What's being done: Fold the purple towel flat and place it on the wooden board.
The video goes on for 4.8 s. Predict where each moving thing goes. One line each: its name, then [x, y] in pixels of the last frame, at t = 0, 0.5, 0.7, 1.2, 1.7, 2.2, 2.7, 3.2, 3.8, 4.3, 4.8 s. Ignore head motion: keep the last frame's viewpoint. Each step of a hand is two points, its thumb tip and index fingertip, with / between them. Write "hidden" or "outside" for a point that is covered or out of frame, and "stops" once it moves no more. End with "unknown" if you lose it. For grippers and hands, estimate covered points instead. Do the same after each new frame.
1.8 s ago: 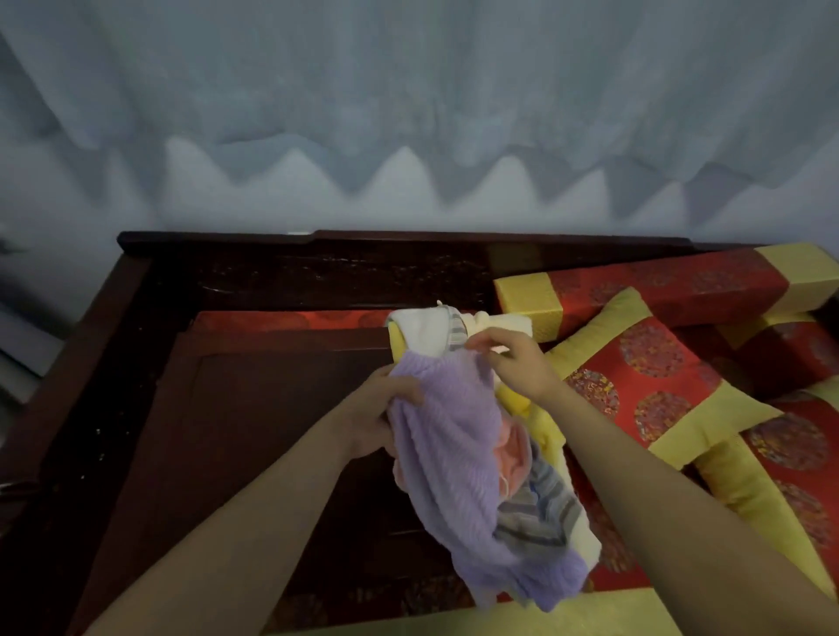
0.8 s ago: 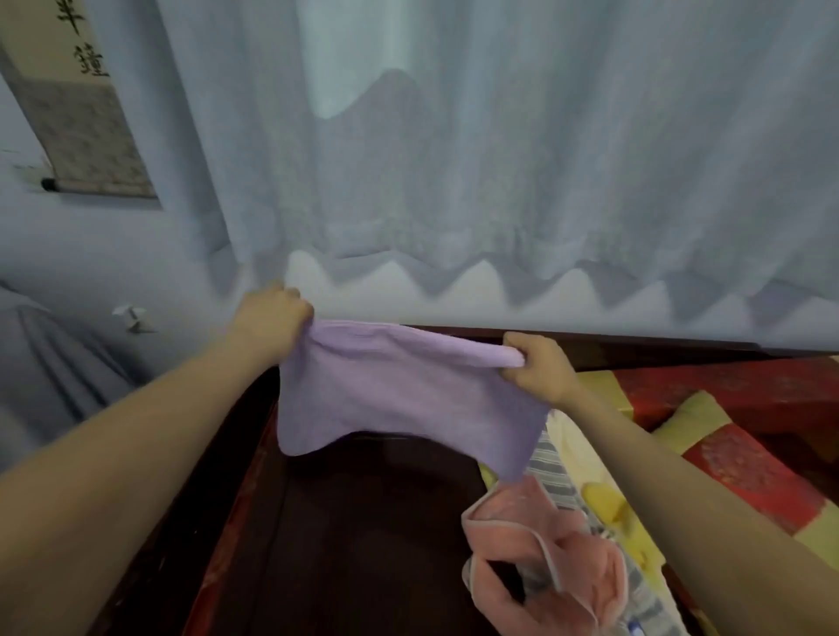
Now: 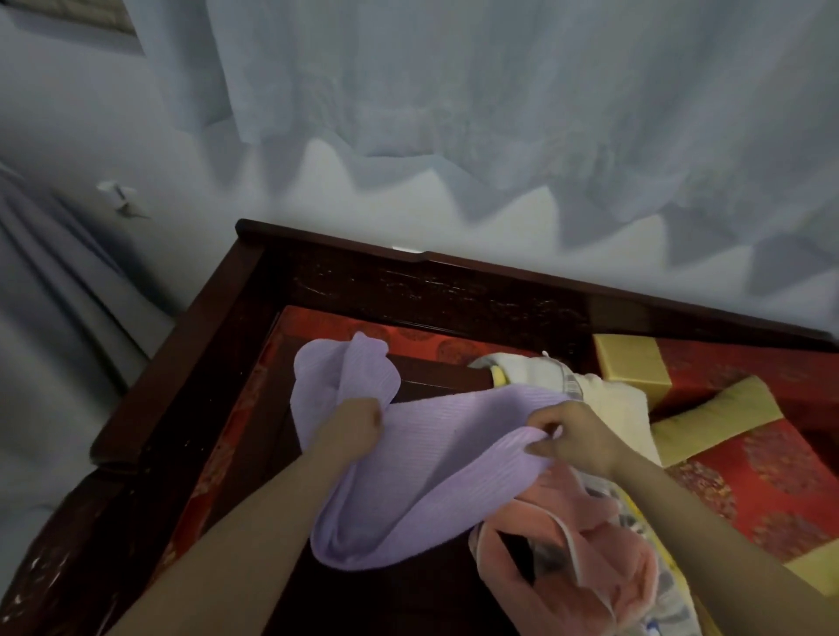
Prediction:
purple towel: [413, 466] [421, 393] [419, 373] [392, 458] [356, 459] [346, 432] [346, 395] [405, 287] [433, 332] [480, 317] [389, 438]
left hand: [375, 419]/[372, 430] [379, 388]/[377, 371] [394, 364]/[399, 364] [403, 412]/[412, 397] [297, 447]/[301, 440] [258, 510]/[253, 509] [250, 444]/[242, 444] [294, 177]/[311, 181] [488, 263]/[457, 224] [313, 224]/[339, 194] [238, 510]/[232, 496]
right hand: [534, 449]/[532, 449] [479, 417]/[481, 407] [460, 404]/[454, 397] [419, 414]/[417, 402] [442, 455]/[440, 453] [426, 402]/[417, 403] [424, 372]/[426, 379] [551, 253]/[557, 249] [482, 237]/[486, 224] [561, 240]/[572, 232] [491, 485]/[487, 481]

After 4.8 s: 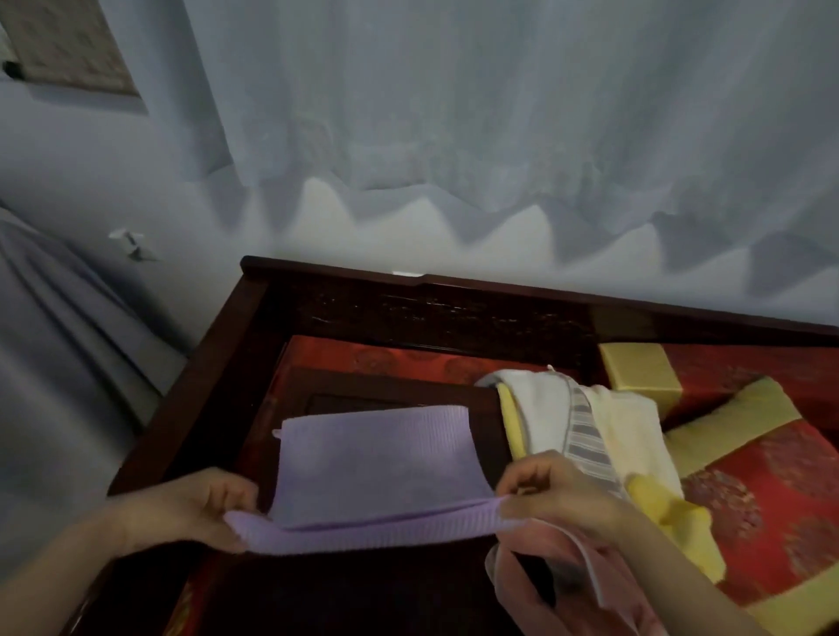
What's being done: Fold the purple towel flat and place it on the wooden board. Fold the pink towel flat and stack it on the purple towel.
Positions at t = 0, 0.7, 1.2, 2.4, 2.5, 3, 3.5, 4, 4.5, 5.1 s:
purple towel: [378, 479] [352, 402] [353, 420] [575, 611] stops
pink towel: [570, 577] [570, 577] [570, 577] [578, 560] [573, 543] [572, 495] [584, 453] [520, 485] [513, 472] [523, 490]
left hand: [248, 551]/[242, 536] [285, 474]/[288, 475] [335, 557]/[320, 482] [544, 490]/[536, 467] [549, 472]/[564, 441] [525, 376]/[531, 381] [468, 469]/[462, 484] [583, 413]/[576, 417] [439, 414]/[451, 409] [520, 436]/[514, 420]
right hand: [499, 511]/[495, 506] [441, 430]/[445, 434] [417, 500]/[413, 447] [576, 494]/[582, 453] [578, 489]/[578, 438] [614, 407]/[632, 431] [777, 257]/[791, 273] [563, 436]/[548, 406] [620, 387]/[622, 378] [583, 442]/[585, 432]

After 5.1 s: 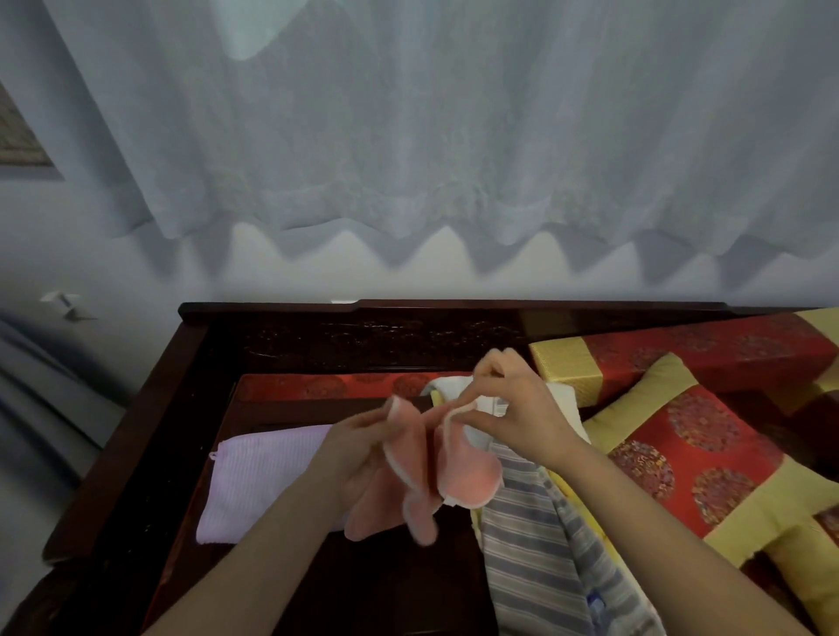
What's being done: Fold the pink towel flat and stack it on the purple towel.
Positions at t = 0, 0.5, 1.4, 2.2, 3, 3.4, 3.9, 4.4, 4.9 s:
pink towel: [417, 469] [425, 482] [426, 489] [457, 365] [430, 343] [435, 415] [410, 484] [389, 494] [357, 511]
left hand: [407, 422]/[408, 411] [424, 440]/[419, 426] [425, 439]/[418, 425] [439, 434]/[426, 426] [339, 279]/[352, 262] [348, 419]/[337, 423] [346, 511]/[365, 521] [435, 546]/[426, 542] [321, 520]/[327, 508]
right hand: [452, 417]/[455, 408] [442, 454]/[439, 448] [438, 433]/[445, 421] [474, 249]/[492, 242] [554, 278]/[560, 273] [541, 408]/[537, 405] [477, 521]/[474, 514] [419, 535]/[426, 536] [440, 477]/[437, 457]

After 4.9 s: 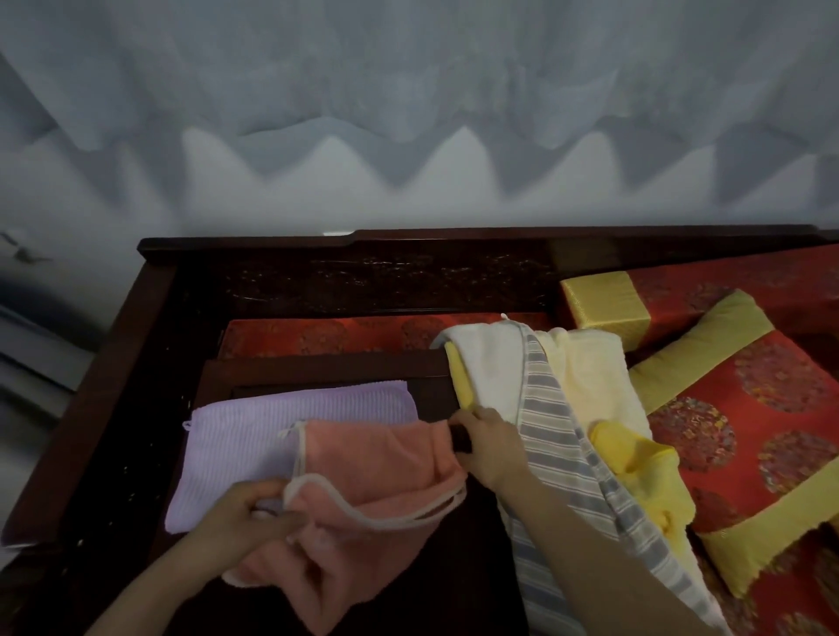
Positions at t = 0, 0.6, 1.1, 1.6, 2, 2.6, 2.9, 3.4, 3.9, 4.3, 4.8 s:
pink towel: [354, 509] [331, 509] [337, 500] [371, 492] [388, 507] [406, 544] [401, 514] [395, 500] [391, 497] [397, 518] [321, 491]
left hand: [308, 523]/[315, 509] [244, 510]/[249, 501] [258, 511]/[260, 504] [380, 553]/[382, 521] [416, 562]/[410, 510] [295, 609]/[287, 587] [290, 471]/[296, 456] [311, 445]/[312, 428] [309, 434]/[305, 415] [316, 472]/[310, 455] [198, 487]/[194, 483]
right hand: [457, 451]/[453, 426] [437, 428]/[439, 429] [472, 433]/[470, 420] [452, 538]/[422, 457] [461, 519]/[463, 507] [528, 525]/[537, 526] [503, 450]/[497, 440] [492, 437]/[498, 433] [488, 446]/[488, 440] [489, 453]/[500, 448] [460, 450]/[471, 436]

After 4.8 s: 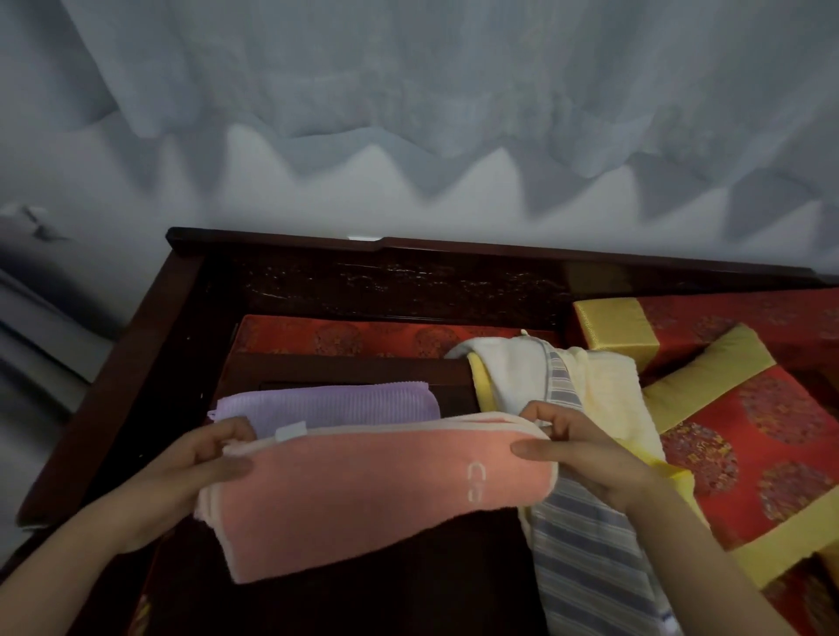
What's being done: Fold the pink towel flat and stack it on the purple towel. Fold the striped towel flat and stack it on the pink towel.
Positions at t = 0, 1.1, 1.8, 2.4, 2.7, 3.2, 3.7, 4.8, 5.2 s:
pink towel: [374, 488] [298, 459] stops
gray striped towel: [583, 518] [583, 518] [641, 538] outside hidden [579, 343] [523, 479] [687, 631] [676, 635]
left hand: [261, 475]/[249, 472] [430, 435]/[433, 420] [555, 489]/[542, 493] [683, 273]/[687, 274] outside [101, 138]/[125, 122] [251, 458]/[234, 460] [513, 391]/[533, 377] [497, 382]/[507, 365]
right hand: [511, 456]/[518, 444] [608, 441]/[603, 435] [633, 507]/[648, 525] [624, 343]/[607, 276] [574, 351]/[617, 358] [756, 228]/[736, 220] [637, 523]/[611, 493] [569, 383]/[573, 374] [597, 369]/[620, 356]

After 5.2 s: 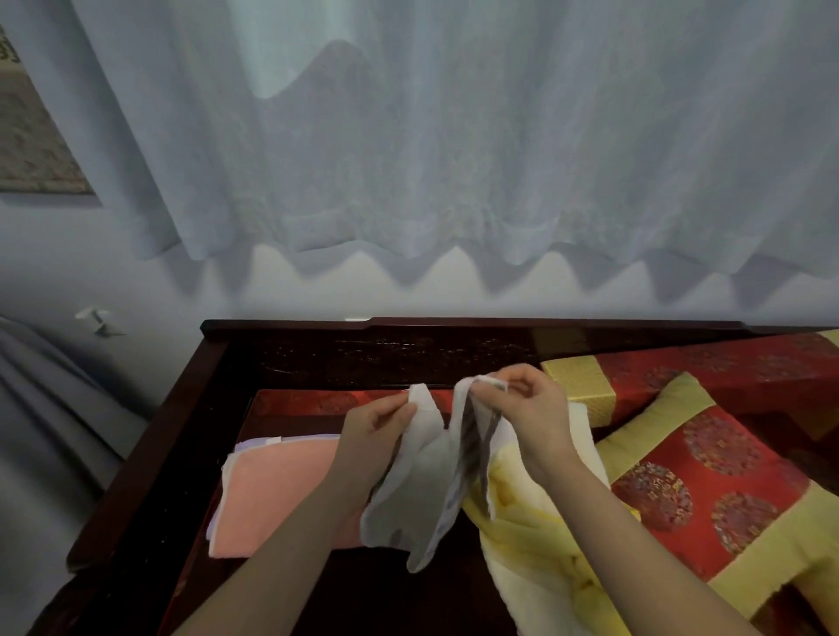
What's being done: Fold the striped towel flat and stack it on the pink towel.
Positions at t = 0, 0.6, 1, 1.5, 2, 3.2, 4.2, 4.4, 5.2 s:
gray striped towel: [430, 475] [424, 499] [407, 509] [380, 537] [381, 526] [392, 551] [390, 523] [394, 533] [376, 497]
left hand: [415, 404]/[424, 393] [422, 423]/[431, 410] [388, 449]/[400, 452] [287, 595]/[310, 593] [304, 607]/[304, 606] [301, 621]/[299, 624] [338, 614]/[352, 600] [339, 617]/[356, 598] [286, 543]/[290, 537]
right hand: [471, 389]/[486, 380] [436, 419]/[451, 401] [424, 472]/[429, 447] [454, 456]/[459, 464] [345, 459]/[348, 428] [358, 501]/[331, 512] [366, 429]/[371, 424] [325, 461]/[331, 456] [410, 413]/[389, 380]

